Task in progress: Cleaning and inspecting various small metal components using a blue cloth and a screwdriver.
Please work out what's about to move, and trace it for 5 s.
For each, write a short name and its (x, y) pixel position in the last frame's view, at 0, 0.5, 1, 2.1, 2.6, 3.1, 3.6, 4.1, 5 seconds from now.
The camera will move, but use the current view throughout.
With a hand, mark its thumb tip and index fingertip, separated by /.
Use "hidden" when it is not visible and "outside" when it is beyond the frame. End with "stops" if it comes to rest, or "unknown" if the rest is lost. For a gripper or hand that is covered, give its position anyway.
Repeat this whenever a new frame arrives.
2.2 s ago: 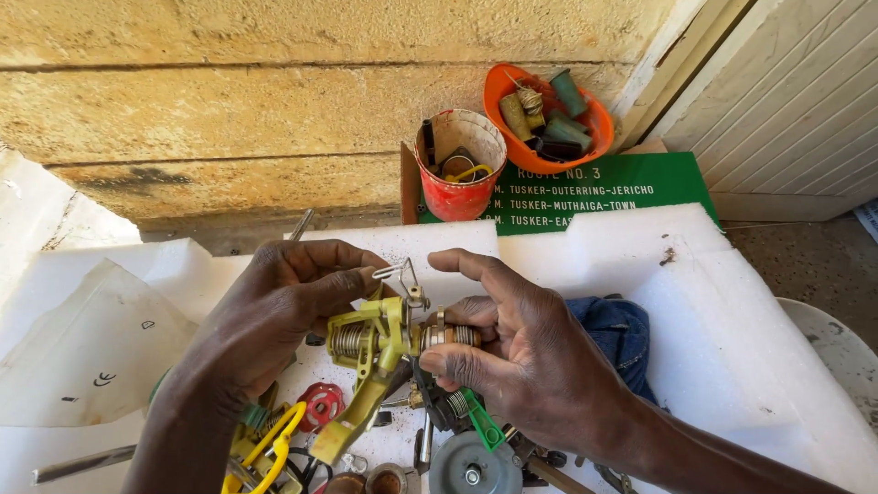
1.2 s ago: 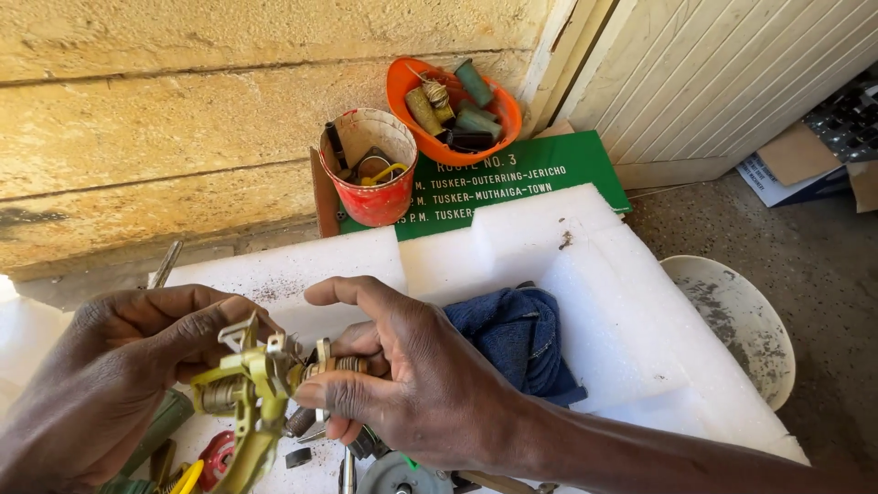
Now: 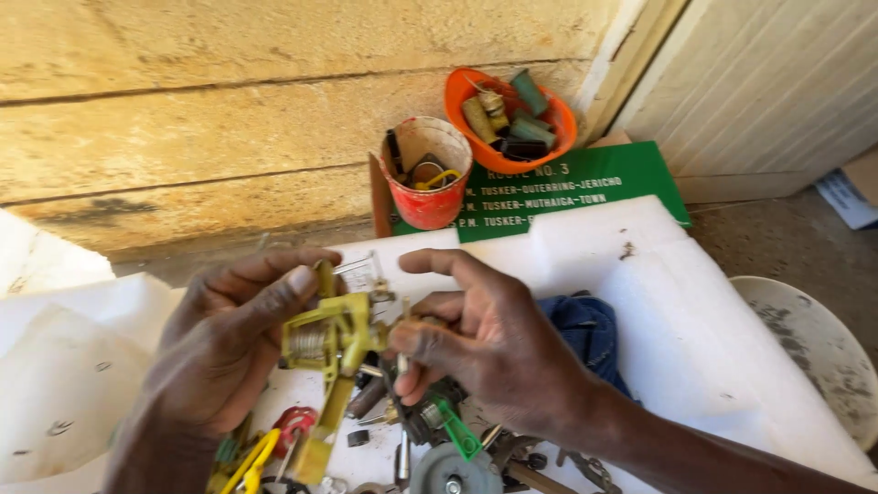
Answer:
yellow metal sprinkler head: (346, 336) (336, 337) (340, 315) (337, 305) (333, 305) (340, 306) stops
left hand: (311, 282)/(337, 265) (329, 272)/(343, 268) (347, 307)/(386, 328) (315, 301)/(357, 289) (315, 292)/(361, 298) (323, 301)/(365, 302) (325, 289)/(354, 315) stops
right hand: (393, 336)/(394, 272) (385, 353)/(367, 334) (398, 316)/(379, 312) (403, 305)/(392, 323) (388, 315)/(388, 325) (404, 287)/(376, 330) (386, 344)/(389, 281) (388, 321)/(384, 315) (402, 308)/(383, 271)

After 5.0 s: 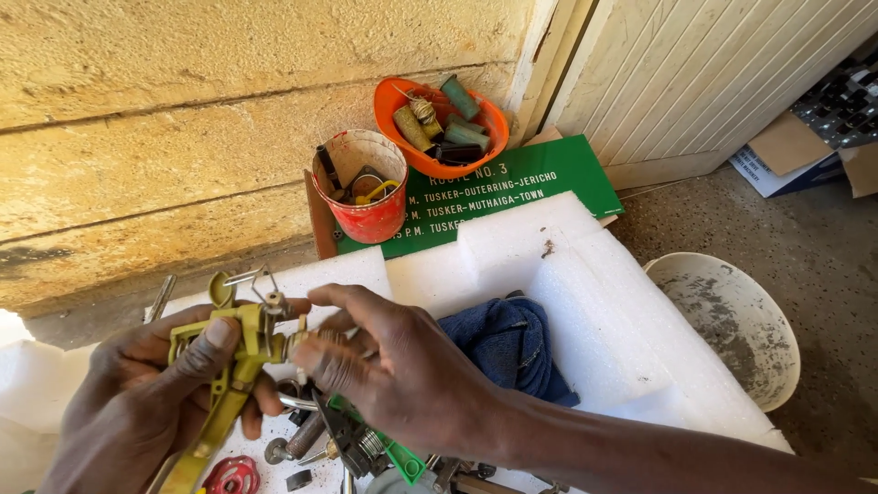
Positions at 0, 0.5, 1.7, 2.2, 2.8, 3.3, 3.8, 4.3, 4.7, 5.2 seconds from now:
yellow metal sprinkler head: (247, 346) (248, 350) (242, 343) (246, 345) (268, 347) (260, 339) (268, 333) (270, 343) (288, 346) (283, 354)
blue cloth: (508, 346) (508, 346) (508, 346) (508, 346) (508, 346) (485, 394) (384, 388) (294, 393) (307, 411) (326, 380)
left hand: (235, 327)/(275, 351) (233, 331)/(297, 315) (225, 318)/(290, 321) (232, 315)/(303, 316) (259, 326)/(317, 316) (255, 318)/(291, 319) (286, 334)/(297, 331) (285, 312)/(325, 319) (300, 320)/(330, 325) (296, 322)/(320, 333)
right hand: (295, 351)/(291, 306) (301, 344)/(297, 386) (296, 369)/(285, 338) (304, 351)/(301, 360) (312, 335)/(316, 377) (437, 390)/(454, 333) (407, 351)/(410, 343) (302, 341)/(316, 310) (321, 367)/(311, 350) (331, 336)/(329, 318)

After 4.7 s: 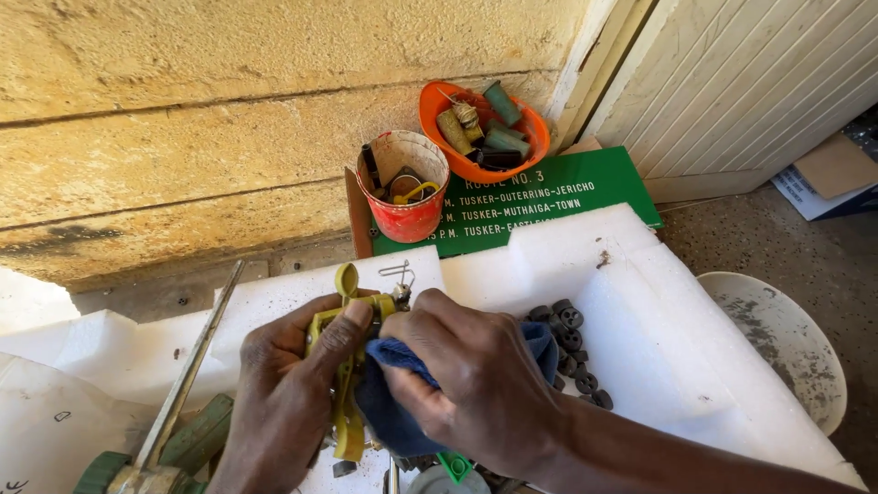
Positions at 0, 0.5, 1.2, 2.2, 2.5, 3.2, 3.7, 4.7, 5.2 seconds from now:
yellow metal sprinkler head: (354, 332) (347, 339) (314, 322) (331, 307) (336, 304) (347, 316) (373, 327) (333, 308) (321, 324)
blue cloth: (401, 391) (431, 361) (455, 338) (415, 386) (394, 409) (379, 421) (409, 423) (397, 412) (399, 423)
left hand: (368, 308)/(392, 316) (361, 310)/(381, 323) (297, 297)/(338, 332) (305, 283)/(342, 269) (308, 288)/(339, 266) (323, 293)/(361, 274) (361, 301)/(396, 288) (298, 278)/(327, 268) (286, 306)/(322, 298)
right hand: (390, 354)/(385, 337) (402, 325)/(404, 307) (408, 280)/(437, 312) (371, 335)/(392, 324) (356, 404)/(344, 367) (380, 416)/(341, 368) (393, 390)/(387, 380) (380, 435)/(347, 402) (344, 417)/(335, 372)

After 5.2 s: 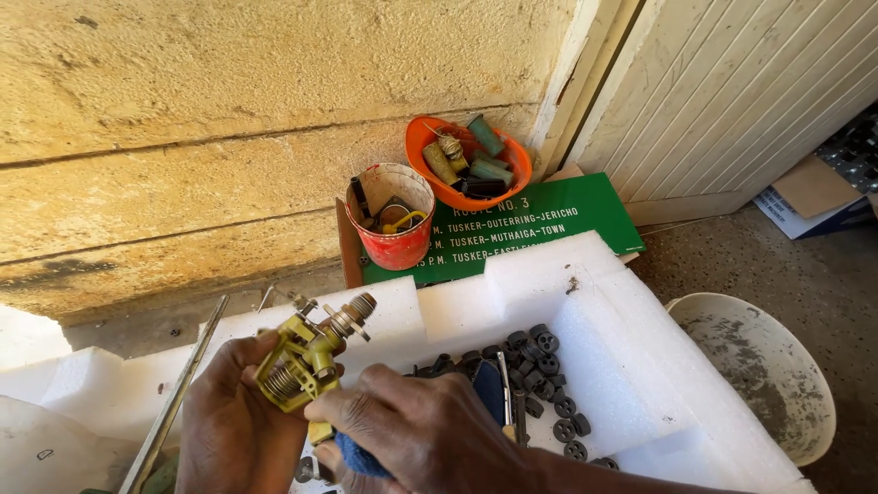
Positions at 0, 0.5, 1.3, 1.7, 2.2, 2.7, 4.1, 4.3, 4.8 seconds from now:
yellow metal sprinkler head: (305, 357) (261, 381) (295, 401) (291, 405) (277, 411) (295, 418) (328, 385) (323, 386) (324, 344)
blue cloth: (359, 454) (366, 435) (346, 451) (340, 444) (341, 472) (348, 458) (405, 445) (412, 444) (417, 421)
left hand: (271, 340)/(306, 332) (246, 323)/(288, 315) (304, 340)/(321, 362) (302, 340)/(316, 365) (294, 342)/(323, 359) (310, 342)/(355, 344) (305, 323)/(335, 335) (314, 322)/(340, 328) (312, 330)/(336, 329)
right hand: (320, 450)/(312, 406) (319, 455)/(336, 421) (347, 465)/(315, 412) (349, 467)/(327, 416) outside/(303, 447) (330, 455)/(316, 424) (364, 362)/(363, 351) (366, 354)/(355, 376) (377, 335)/(374, 361)

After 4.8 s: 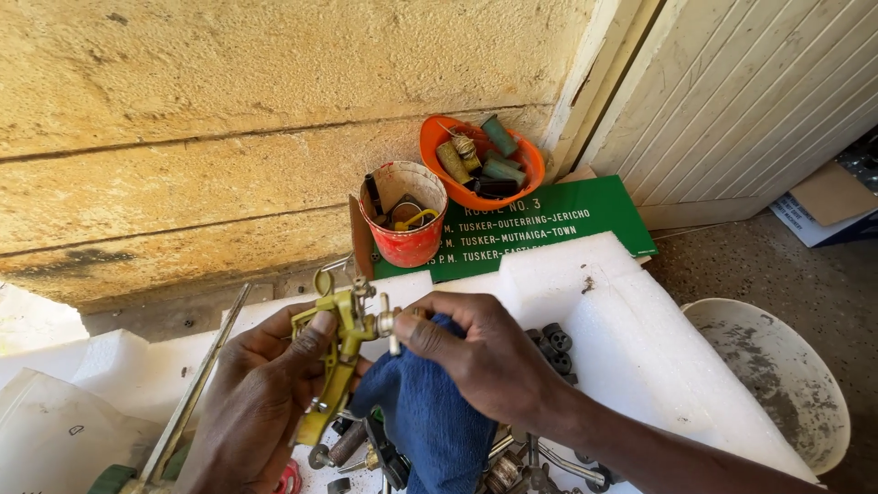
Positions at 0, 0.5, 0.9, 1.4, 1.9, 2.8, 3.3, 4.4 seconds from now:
yellow metal sprinkler head: (343, 332) (356, 306) (356, 300) (342, 320) (372, 277) (403, 196) (405, 219) (413, 221)
blue cloth: (432, 409) (437, 396) (441, 400) (431, 406) (446, 382) (465, 263) (429, 244) (543, 421)
left hand: (331, 319)/(353, 319) (317, 319)/(354, 304) (341, 328)/(366, 304) (321, 313)/(351, 316) (274, 294)/(348, 307) (453, 424)/(466, 380) (450, 421)/(466, 375) (388, 355)/(394, 375)
right hand: (396, 323)/(391, 350) (415, 291)/(394, 324) (418, 294)/(397, 320) (398, 318)/(395, 350) (430, 272)/(406, 308) (422, 179)/(444, 180) (423, 207)/(435, 209) (479, 300)/(447, 332)

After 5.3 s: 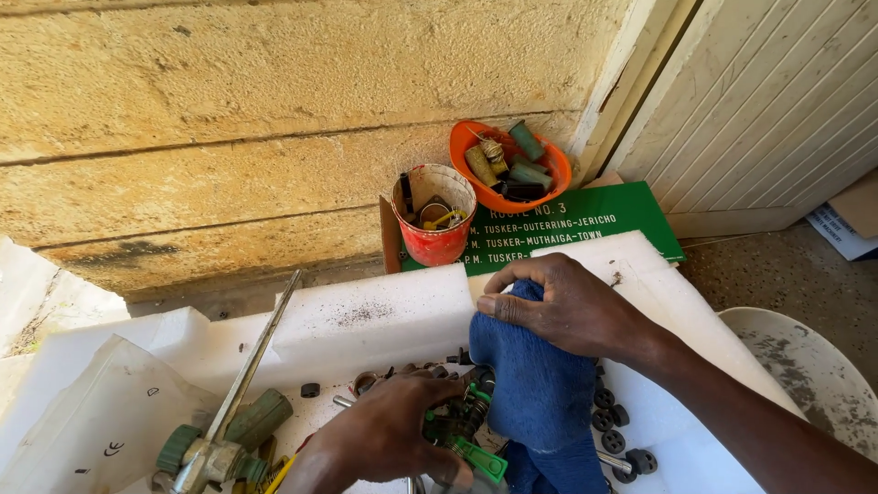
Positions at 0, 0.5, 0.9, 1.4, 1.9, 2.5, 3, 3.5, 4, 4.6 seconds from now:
blue cloth: (538, 384) (524, 334) (533, 310) (489, 364) (484, 365) (461, 322) (492, 370) (499, 358) (480, 355) (490, 355)
black and green sprinkler head: (464, 423) (437, 409) (429, 323) (417, 318) (412, 323) (407, 320) (389, 311) (426, 310) (434, 334) (445, 333)
left hand: (457, 470)/(466, 376) (455, 454)/(459, 357) (434, 356)/(433, 300) (448, 360)/(379, 254) (438, 361)/(385, 261) (434, 357)/(384, 266) (420, 347)/(356, 255) (409, 328)/(443, 291) (423, 327)/(451, 321) (433, 326)/(467, 326)
right hand: (479, 302)/(481, 305) (514, 277)/(498, 256) (548, 245)/(526, 227) (449, 336)/(455, 326) (452, 341)/(441, 317) (467, 355)/(449, 337) (467, 326)/(456, 311) (466, 303)/(464, 299) (448, 336)/(444, 317) (461, 314)/(469, 297)

